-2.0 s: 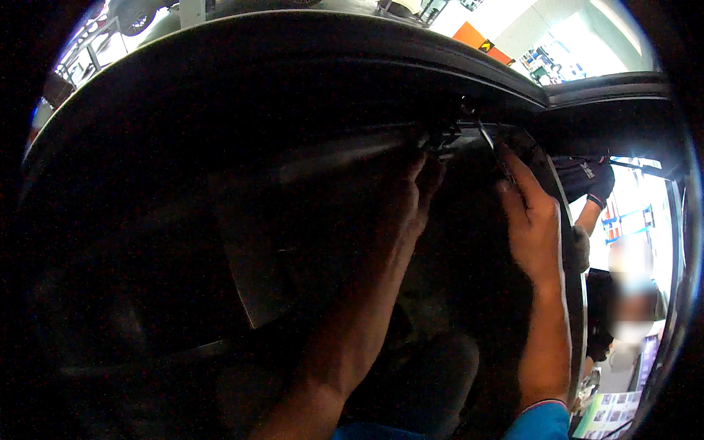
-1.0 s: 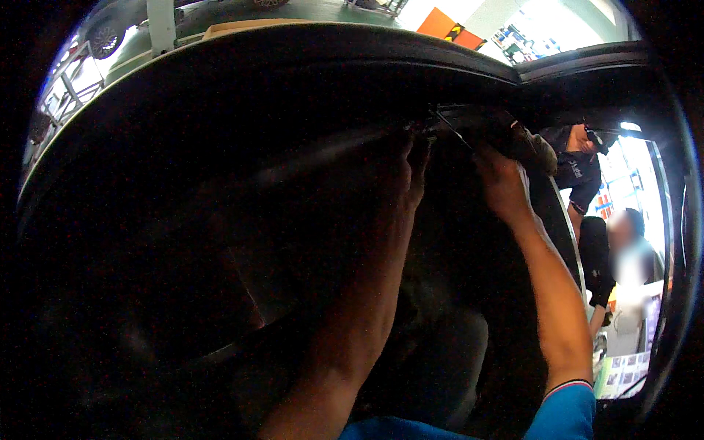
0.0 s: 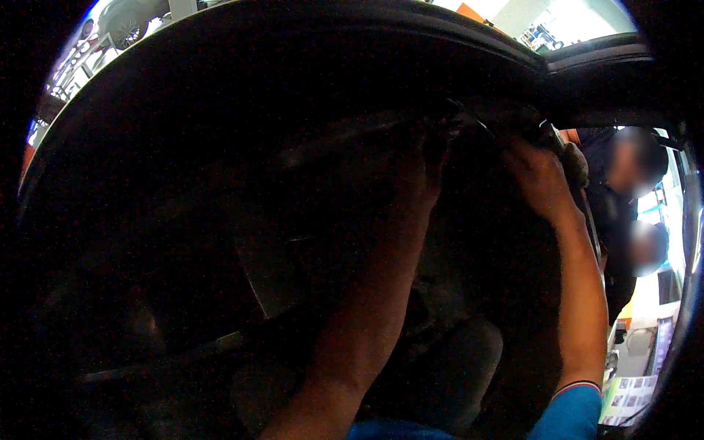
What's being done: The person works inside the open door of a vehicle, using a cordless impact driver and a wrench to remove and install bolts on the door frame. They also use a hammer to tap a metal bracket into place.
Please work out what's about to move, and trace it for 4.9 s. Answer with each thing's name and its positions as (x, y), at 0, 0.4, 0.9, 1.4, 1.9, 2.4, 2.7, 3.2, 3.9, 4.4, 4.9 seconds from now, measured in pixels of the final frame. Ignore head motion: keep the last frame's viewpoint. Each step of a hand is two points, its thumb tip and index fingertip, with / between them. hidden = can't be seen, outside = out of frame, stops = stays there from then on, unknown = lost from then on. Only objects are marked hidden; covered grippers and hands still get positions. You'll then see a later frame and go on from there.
silver combination wrench: (486, 131) (475, 153) (490, 127) (473, 139) (461, 149) (492, 148) (478, 150) (483, 142) (475, 163) (462, 191) (482, 228)
left hand: (421, 128)/(421, 119) (416, 130)/(421, 123) (414, 133)/(417, 119) (413, 139)/(414, 128) (414, 140)/(415, 127) (410, 143)/(415, 133) (412, 151)/(415, 143) (417, 156)/(419, 147) (414, 159)/(416, 151) (409, 163)/(412, 154) (438, 152)/(425, 140)
right hand: (509, 160)/(502, 143) (486, 179)/(485, 167) (512, 164)/(509, 139) (499, 170)/(491, 156) (476, 195)/(482, 165) (505, 181)/(506, 156) (502, 180)/(496, 162) (508, 169)/(501, 150) (494, 198)/(493, 178) (466, 227)/(473, 197) (486, 253)/(487, 238)

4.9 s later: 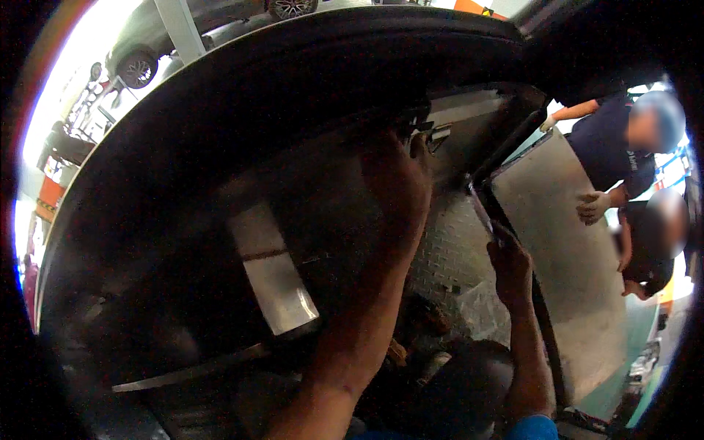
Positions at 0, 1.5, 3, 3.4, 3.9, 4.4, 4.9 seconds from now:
silver combination wrench: (484, 216) (437, 201) (414, 194) (413, 196) (360, 257) (401, 163) (344, 248)
left hand: (412, 137)/(393, 127) (360, 147)/(348, 131) (311, 119)/(306, 104) (303, 120)/(299, 104) (304, 117)/(305, 105) (303, 102)/(304, 90) (364, 189)/(356, 183)
right hand: (490, 244)/(492, 226) (431, 239)/(426, 218) (433, 216)/(427, 202) (419, 224)/(412, 209) (393, 237)/(388, 224) (417, 195)/(416, 195) (383, 217)/(380, 202)

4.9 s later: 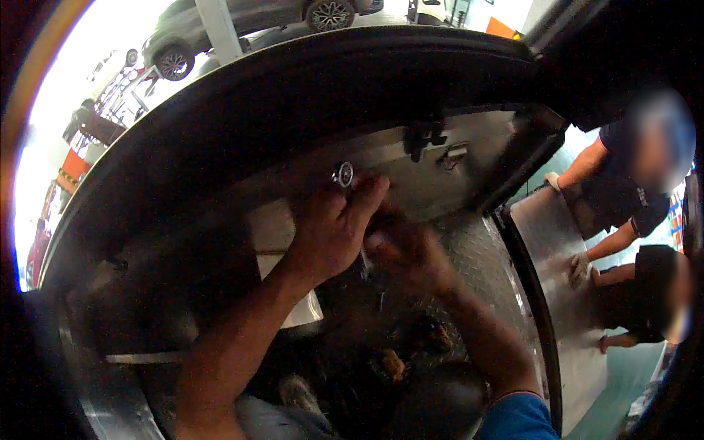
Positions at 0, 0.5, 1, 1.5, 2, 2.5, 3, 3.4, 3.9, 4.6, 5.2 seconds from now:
silver combination wrench: (355, 220) (291, 139) (285, 143) (266, 149) (283, 156) (268, 158) (347, 241) (363, 319) (375, 309) stops
claw hammer with black grip: hidden hidden hidden hidden hidden hidden hidden hidden hidden (445, 276) (492, 187)
left hand: (378, 180)/(374, 178) (307, 124)/(307, 143) (297, 126)/(305, 150) (286, 135)/(299, 147) (283, 146)/(292, 163) (277, 150)/(291, 149) (357, 233)/(360, 239) (363, 302)/(353, 294) (323, 371)/(309, 362) (371, 202)/(369, 179) (343, 130)/(352, 113)
right hand: (397, 216)/(396, 204) (431, 154)/(434, 148) (435, 154)/(441, 151) (441, 151)/(451, 153) (455, 160)/(459, 152) (459, 161)/(464, 158) (460, 240)/(460, 235) (468, 393)/(467, 391) (432, 327)/(423, 332) (438, 272)/(425, 262) (475, 194)/(472, 185)

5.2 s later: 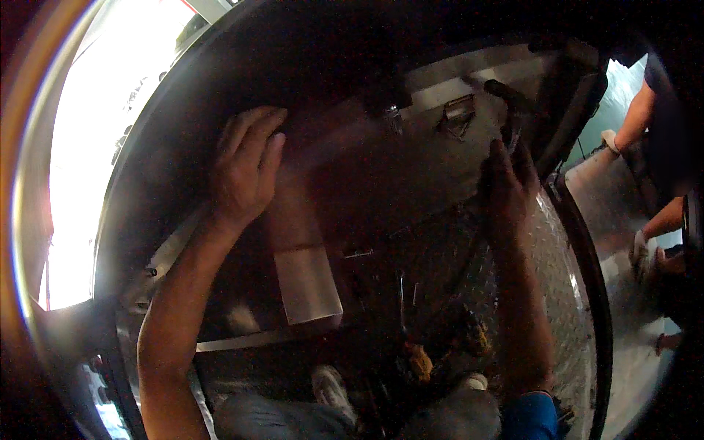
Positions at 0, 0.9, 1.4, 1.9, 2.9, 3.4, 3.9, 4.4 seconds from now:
claw hammer with black grip: (512, 154) (442, 231) (468, 219) (496, 169) (514, 165) (515, 83) (480, 113) (473, 125)
left hand: (280, 131)/(284, 110) (287, 131)/(288, 113) (273, 131)/(275, 117) (277, 131)/(278, 116) (278, 137)/(274, 120) (279, 140)/(274, 123) (281, 141)/(275, 122) (380, 177)/(386, 172)
right hand: (488, 167)/(487, 154) (435, 229)/(437, 212) (471, 213)/(468, 193) (484, 154)/(476, 149) (499, 187)/(497, 167) (445, 103)/(469, 95) (456, 110)/(467, 91) (446, 118)/(464, 113)

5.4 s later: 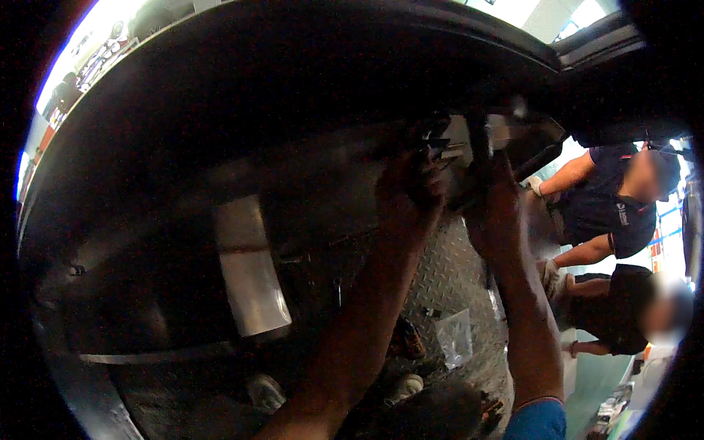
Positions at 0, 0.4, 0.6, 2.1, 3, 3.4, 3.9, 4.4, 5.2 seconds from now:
claw hammer with black grip: (485, 176) (491, 176) (475, 173) (429, 305) (488, 182) (509, 182) (498, 188) (493, 182) (499, 194)
left hand: (398, 154)/(413, 150) (390, 154)/(407, 149) (391, 155)/(407, 153) (426, 148)/(394, 141) (420, 146)/(392, 139) (417, 153)/(390, 145) (418, 148)/(396, 143) (412, 148)/(392, 144) (395, 184)/(407, 183)
right hand: (481, 181)/(488, 161) (472, 178)/(480, 163) (467, 182)/(472, 166) (421, 293)/(421, 285) (465, 167)/(470, 157) (477, 167)/(477, 157) (465, 164)/(475, 163) (463, 175)/(471, 165) (483, 170)/(487, 168)

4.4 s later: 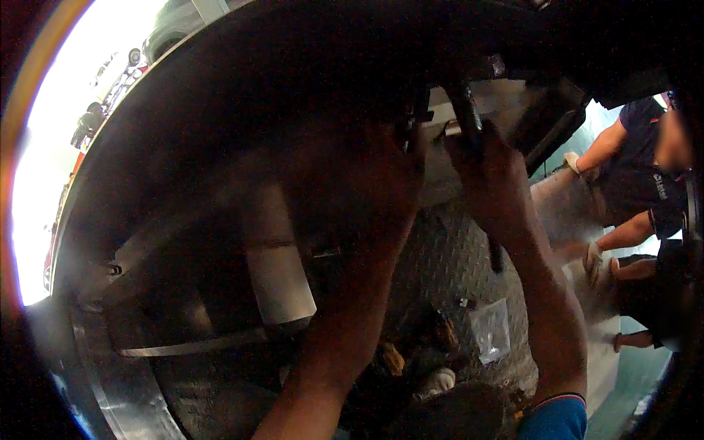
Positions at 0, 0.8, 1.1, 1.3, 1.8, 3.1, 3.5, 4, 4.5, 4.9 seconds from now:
claw hammer with black grip: (477, 148) (503, 157) (519, 144) (486, 145) (475, 147) (519, 224) (408, 289) stops
left hand: (417, 131)/(395, 129) (408, 169)/(422, 168) (398, 145)/(421, 144) (398, 131)/(420, 131) (401, 130)/(417, 128) (405, 160)/(411, 161) (399, 131)/(375, 126) (401, 132)/(368, 136) (405, 132)/(382, 129) (403, 135)/(387, 130)
right hand: (463, 150)/(474, 139) (480, 141)/(489, 139) (485, 141)/(486, 125) (477, 148)/(473, 134) (467, 139)/(478, 125) (500, 211)/(497, 210) (400, 277)/(404, 276) (406, 164)/(418, 142) (407, 143)/(414, 130) (411, 144)/(415, 129)

